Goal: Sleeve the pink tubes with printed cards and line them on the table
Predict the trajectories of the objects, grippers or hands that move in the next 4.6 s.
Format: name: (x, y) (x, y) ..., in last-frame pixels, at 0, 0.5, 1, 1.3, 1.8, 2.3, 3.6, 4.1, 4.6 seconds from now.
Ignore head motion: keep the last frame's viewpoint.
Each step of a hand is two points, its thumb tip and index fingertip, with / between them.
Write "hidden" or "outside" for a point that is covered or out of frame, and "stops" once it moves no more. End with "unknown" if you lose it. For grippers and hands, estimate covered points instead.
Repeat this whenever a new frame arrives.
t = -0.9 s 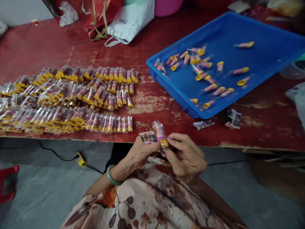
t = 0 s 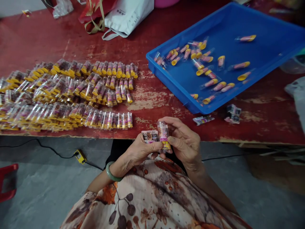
pink tube with yellow cap in printed sleeve: (164, 135) (164, 137) (164, 137) (163, 137) (160, 135) (150, 137) hidden hidden hidden
stack of printed card sleeves: (150, 136) (151, 136) (151, 137) (151, 136) (146, 135) (138, 136) (94, 138) (101, 134) (123, 129)
left hand: (164, 144)/(165, 144) (165, 144)/(165, 145) (165, 144)/(165, 145) (164, 144)/(164, 145) (161, 143)/(158, 144) (152, 143)/(151, 143) (96, 131)/(105, 132) (106, 130)/(113, 131) (130, 130)/(128, 122)
right hand: (168, 136)/(165, 121) (168, 137)/(166, 122) (168, 137)/(165, 123) (166, 137)/(164, 123) (162, 133)/(161, 121) (150, 134)/(151, 123) unknown

